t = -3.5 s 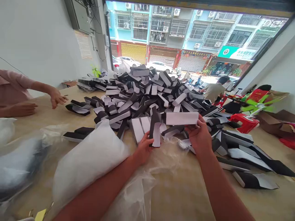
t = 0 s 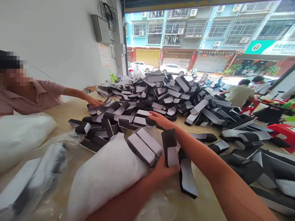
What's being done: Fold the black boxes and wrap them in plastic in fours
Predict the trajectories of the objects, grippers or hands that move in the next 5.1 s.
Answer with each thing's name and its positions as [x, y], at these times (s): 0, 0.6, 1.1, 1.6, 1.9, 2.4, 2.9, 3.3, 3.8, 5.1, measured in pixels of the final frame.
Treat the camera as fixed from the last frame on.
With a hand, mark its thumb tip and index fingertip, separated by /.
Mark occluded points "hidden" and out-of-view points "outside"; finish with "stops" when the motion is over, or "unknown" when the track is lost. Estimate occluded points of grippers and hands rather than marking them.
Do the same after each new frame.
black and white folded box: [170, 148] [180, 155] [180, 156] [161, 145] [154, 145] [158, 144] [159, 144] [167, 145] [192, 172] [169, 141]
black and white folded box: [188, 176] [188, 176] [188, 176] [188, 176] [188, 176] [188, 176] [188, 176] [188, 176] [188, 176] [214, 151]
black and white folded box: hidden [147, 120] [147, 120] [147, 120] [147, 120] [147, 120] [129, 115] [126, 118] [126, 118] hidden
left hand: [183, 168]/[179, 159] [188, 179]/[184, 170] [187, 179]/[184, 169] [175, 157]/[171, 153] [169, 154]/[165, 152] [173, 155]/[169, 152] [173, 156]/[169, 153] [180, 163]/[176, 157] [188, 195]/[186, 191] [178, 153]/[174, 150]

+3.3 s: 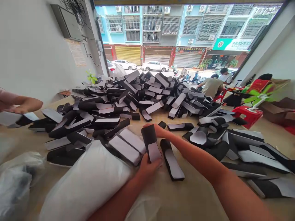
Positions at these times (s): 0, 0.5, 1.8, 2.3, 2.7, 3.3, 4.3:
black and white folded box: [151, 143] [174, 165] [153, 140] [149, 137] [153, 138] [154, 140] [157, 142]
black and white folded box: [172, 160] [172, 160] [192, 140] [197, 152] [197, 152] [183, 136] [173, 138]
left hand: [164, 159]/[161, 154] [172, 188]/[171, 184] [161, 150]/[158, 147] [151, 141]/[154, 138] [149, 140]/[157, 141] [152, 140]/[158, 145] [154, 144]/[161, 144]
right hand: [146, 132]/[143, 129] [151, 135]/[154, 135] [188, 140]/[187, 129] [163, 150]/[163, 138] [169, 148]/[169, 138] [181, 142]/[185, 130] [167, 157]/[160, 157]

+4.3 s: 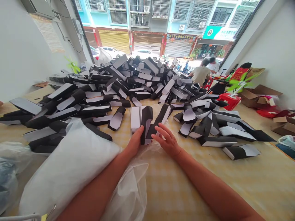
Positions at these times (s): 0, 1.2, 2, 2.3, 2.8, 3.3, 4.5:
black and white folded box: [147, 125] [149, 124] [146, 123] [143, 125] [141, 123] hidden [148, 126]
black and white folded box: [161, 119] [166, 141] [165, 152] [163, 155] [156, 153] [168, 123] [153, 124]
left hand: [143, 126]/[151, 127] [149, 130]/[146, 125] [148, 129]/[150, 128] [150, 132]/[149, 129] [146, 128]/[147, 127] unknown
right hand: [157, 137]/[150, 137] [164, 122]/[158, 124] [157, 131]/[160, 130] [156, 134]/[159, 131] [152, 148]/[154, 133] [162, 129]/[163, 128] [152, 137]/[156, 128]

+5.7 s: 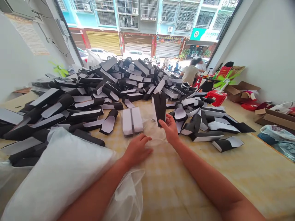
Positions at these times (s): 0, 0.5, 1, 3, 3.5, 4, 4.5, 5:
black and white folded box: [157, 110] [157, 154] [160, 127] hidden [137, 119] stops
black and white folded box: [163, 109] [158, 146] [162, 122] hidden hidden hidden hidden hidden
clear plastic bag of boxes: [135, 122] [134, 120] [135, 117] [131, 122] stops
left hand: [153, 149]/[151, 143] [137, 129]/[136, 130] [137, 134]/[143, 134] [145, 140]/[150, 134] [149, 147]/[156, 146] [144, 137]/[149, 136] [142, 135]/[147, 133] [145, 135]/[147, 139]
right hand: [160, 120]/[164, 116] [175, 153]/[165, 145] [169, 133]/[167, 125] unknown

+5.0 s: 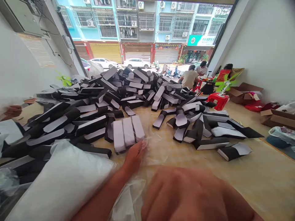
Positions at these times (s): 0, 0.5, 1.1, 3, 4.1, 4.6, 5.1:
clear plastic bag of boxes: [130, 133] [130, 131] [123, 137] stops
black and white folded box: [159, 120] [159, 120] [159, 121] [138, 133] [140, 132] [140, 133] [131, 132]
black and white folded box: [170, 111] [170, 111] [170, 111] [154, 124] [146, 133] [146, 133] [137, 127]
left hand: [146, 144]/[149, 148] [150, 150]/[148, 140] [143, 146]/[149, 141] [134, 137]/[137, 133] [138, 139]/[141, 133] [139, 139]/[137, 138] [137, 138]/[135, 137]

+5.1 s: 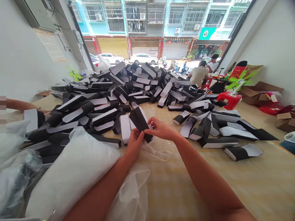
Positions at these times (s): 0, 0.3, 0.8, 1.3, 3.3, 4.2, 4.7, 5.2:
clear plastic bag of boxes: [129, 129] [129, 129] [134, 127] [135, 126] [140, 121] [138, 124] [136, 123] [140, 125]
black and white folded box: [138, 125] [142, 125] [164, 149] [155, 148] [153, 116] [149, 117] [149, 117] [153, 118]
black and white folded box: [143, 122] [147, 123] [165, 141] [157, 140] [155, 118] hidden hidden hidden
left hand: [143, 131]/[141, 130] [147, 133]/[144, 131] [152, 140]/[153, 141] [141, 137]/[146, 134] [148, 142]/[158, 139] [151, 140]/[156, 136] [153, 142]/[158, 139] [153, 142]/[156, 146]
right hand: [145, 132]/[148, 126] [148, 138]/[153, 129] [178, 155]/[173, 144] [168, 153]/[164, 144] [159, 129]/[157, 120] [157, 134]/[156, 134] [158, 136]/[155, 135] [161, 146]/[159, 147]

